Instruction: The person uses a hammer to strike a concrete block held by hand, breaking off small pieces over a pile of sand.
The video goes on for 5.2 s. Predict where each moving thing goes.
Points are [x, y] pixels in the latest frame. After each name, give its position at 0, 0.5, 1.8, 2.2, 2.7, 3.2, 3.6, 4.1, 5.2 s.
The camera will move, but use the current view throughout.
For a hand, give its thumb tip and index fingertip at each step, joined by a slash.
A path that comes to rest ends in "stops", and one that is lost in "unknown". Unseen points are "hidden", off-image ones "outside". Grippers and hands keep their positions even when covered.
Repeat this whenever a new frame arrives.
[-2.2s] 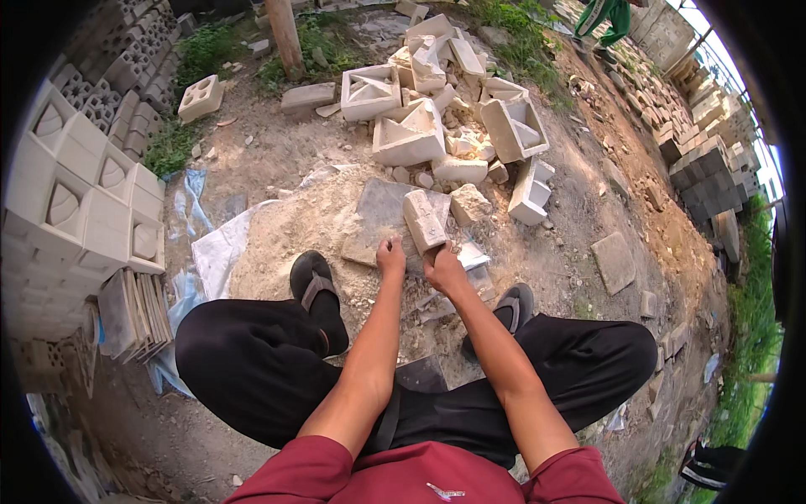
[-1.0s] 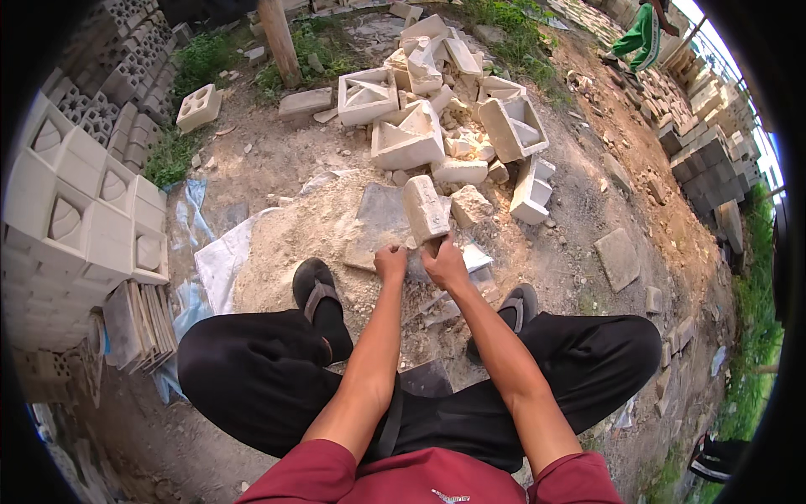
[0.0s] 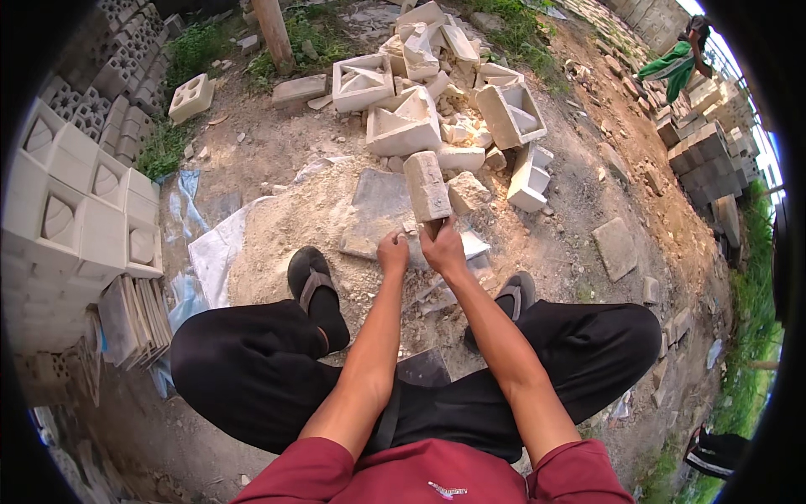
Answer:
block-headed wooden mallet: [427, 190] [431, 193] [434, 204] [433, 203] [433, 206] [434, 202] [437, 185] [437, 185] [434, 199]
small concrete fragment: [398, 237] [408, 235] [415, 233] [414, 232] [414, 231] [420, 228] [421, 221] hidden hidden
left hand: [404, 234]/[403, 229] [409, 234]/[408, 225] [415, 234]/[410, 225] [413, 231]/[409, 226] [414, 230]/[410, 224] [419, 231]/[417, 220] stops

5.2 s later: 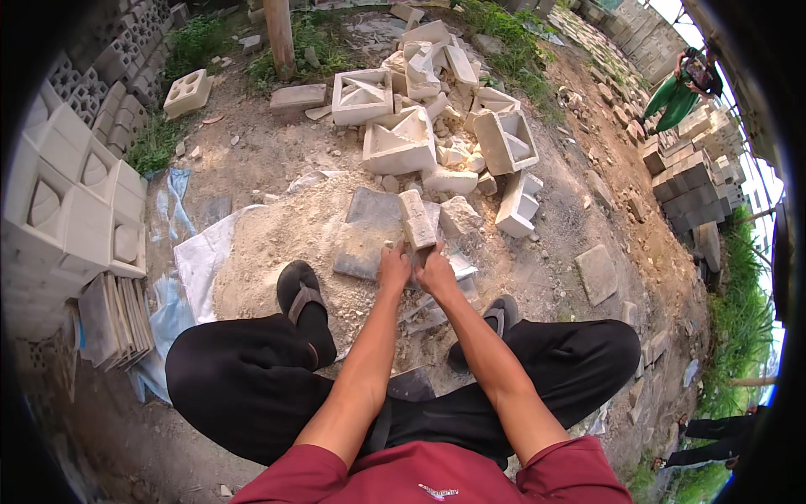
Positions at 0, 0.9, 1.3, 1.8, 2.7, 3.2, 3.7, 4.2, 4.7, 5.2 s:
block-headed wooden mallet: [417, 222] [418, 224] [411, 205] [414, 215] [410, 206] [418, 211] [411, 224] [412, 224] [437, 199] [420, 198]
left hand: [402, 255]/[399, 240] [401, 255]/[396, 240] [389, 253]/[371, 239] [386, 250]/[370, 237] [386, 253]/[369, 240] [387, 251]/[370, 239] [391, 253]/[373, 240] [393, 254]/[376, 239] [380, 235]/[365, 222] [372, 246]/[359, 233]
right hand: [415, 261]/[441, 242] [415, 260]/[441, 241] [406, 253]/[437, 236] [411, 259]/[436, 243] [409, 251]/[428, 243] [410, 255]/[426, 252] [414, 261]/[431, 250] [417, 259]/[434, 250] [451, 240]/[462, 229] [438, 237]/[448, 222]

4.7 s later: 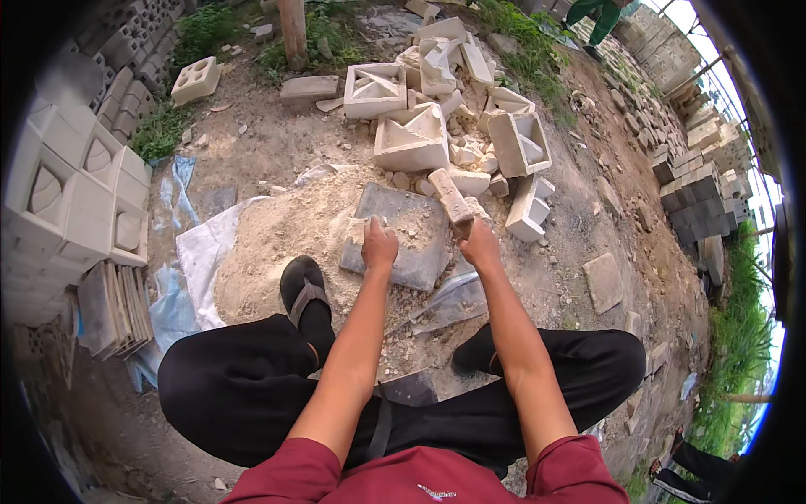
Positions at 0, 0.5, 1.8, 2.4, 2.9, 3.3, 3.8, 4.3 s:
block-headed wooden mallet: [451, 199] [434, 197] [417, 211] [419, 230] [411, 227] [429, 231] [427, 229] [439, 219]
left hand: [391, 232]/[376, 219] [383, 243]/[370, 229] [393, 260]/[386, 243] [396, 256]/[390, 242] [395, 258]/[391, 243] [400, 259]/[390, 241] [406, 258]/[386, 239] [412, 249]/[389, 240]
right hand: [463, 241]/[475, 230] [450, 237]/[460, 222] [410, 259]/[425, 255] [418, 271]/[433, 268] [417, 267]/[433, 254] [428, 268]/[445, 257] [429, 268]/[441, 266] [436, 263]/[449, 261]

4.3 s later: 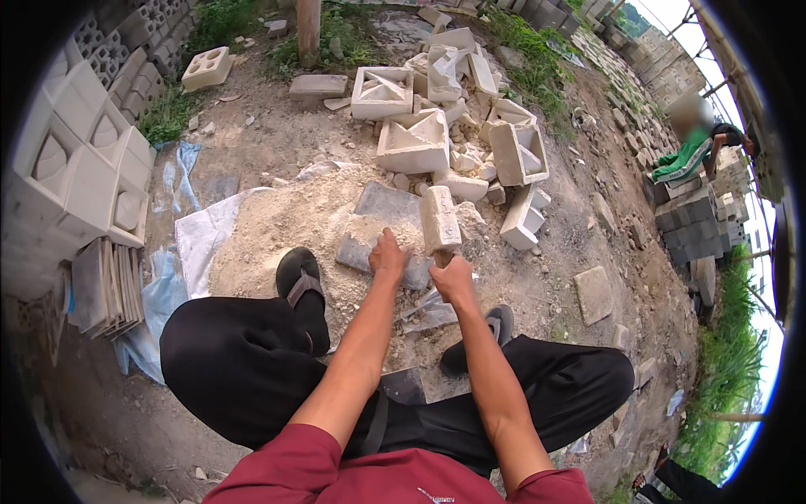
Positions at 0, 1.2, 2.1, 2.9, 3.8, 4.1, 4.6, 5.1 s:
block-headed wooden mallet: [440, 222] [422, 230] [413, 232] [427, 216] [414, 227] [394, 233] [423, 229] [443, 237]
small concrete fragment: hidden hidden hidden hidden hidden hidden [362, 227] [413, 233]
left hand: [411, 249]/[389, 239] [389, 253]/[378, 241] [393, 253]/[385, 239] [384, 252]/[375, 241] [366, 250]/[366, 246] [364, 250]/[362, 244] [368, 226]/[363, 217] [417, 229]/[413, 225]
right hand: [433, 264]/[446, 263] [418, 269]/[435, 260] [418, 268]/[433, 263] [416, 256]/[430, 261] [400, 270]/[419, 260] [396, 279]/[413, 268] [415, 269]/[432, 270] [428, 273]/[436, 278]

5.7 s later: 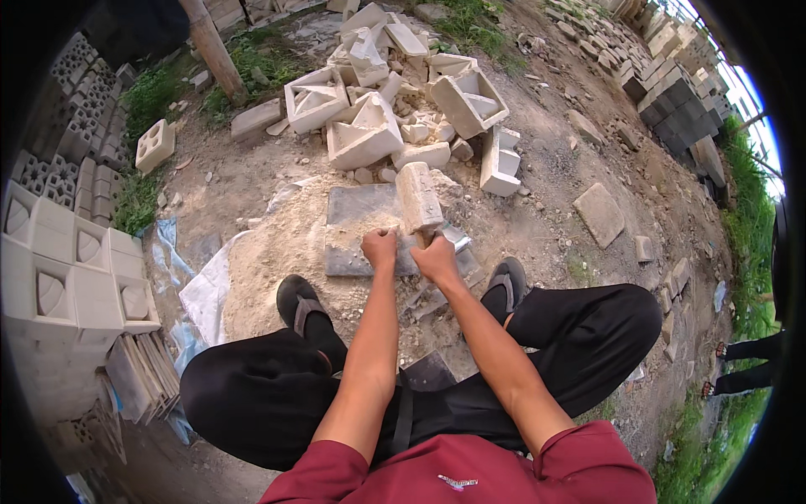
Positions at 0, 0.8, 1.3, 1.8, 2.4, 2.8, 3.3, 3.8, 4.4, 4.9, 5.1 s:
block-headed wooden mallet: [419, 200] [409, 211] [405, 209] [409, 215] [410, 211] [423, 198] [413, 180] [408, 186] [415, 177] [421, 179] [416, 218]
right hand: [415, 247]/[429, 246] [421, 250]/[433, 239] [418, 252]/[431, 238] [422, 258]/[433, 244] [426, 255]/[438, 240] [420, 241]/[434, 239] [414, 231]/[428, 221] [416, 235]/[430, 225] [417, 227]/[431, 214] [423, 227]/[433, 210] [425, 257]/[436, 242]

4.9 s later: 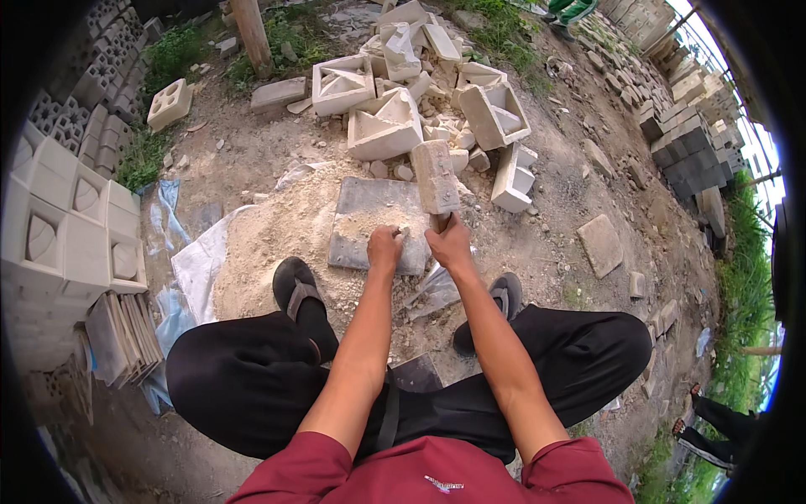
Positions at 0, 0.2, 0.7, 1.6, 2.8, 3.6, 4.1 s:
block-headed wooden mallet: [436, 181] [424, 219] [419, 214] [442, 184] [430, 192] [432, 196] [435, 201]
right hand: [430, 229]/[442, 214] [426, 259]/[439, 246] [423, 254]/[434, 244] [436, 227]/[451, 213] [419, 238]/[431, 243] [428, 242]/[441, 239] [429, 246]/[442, 248]

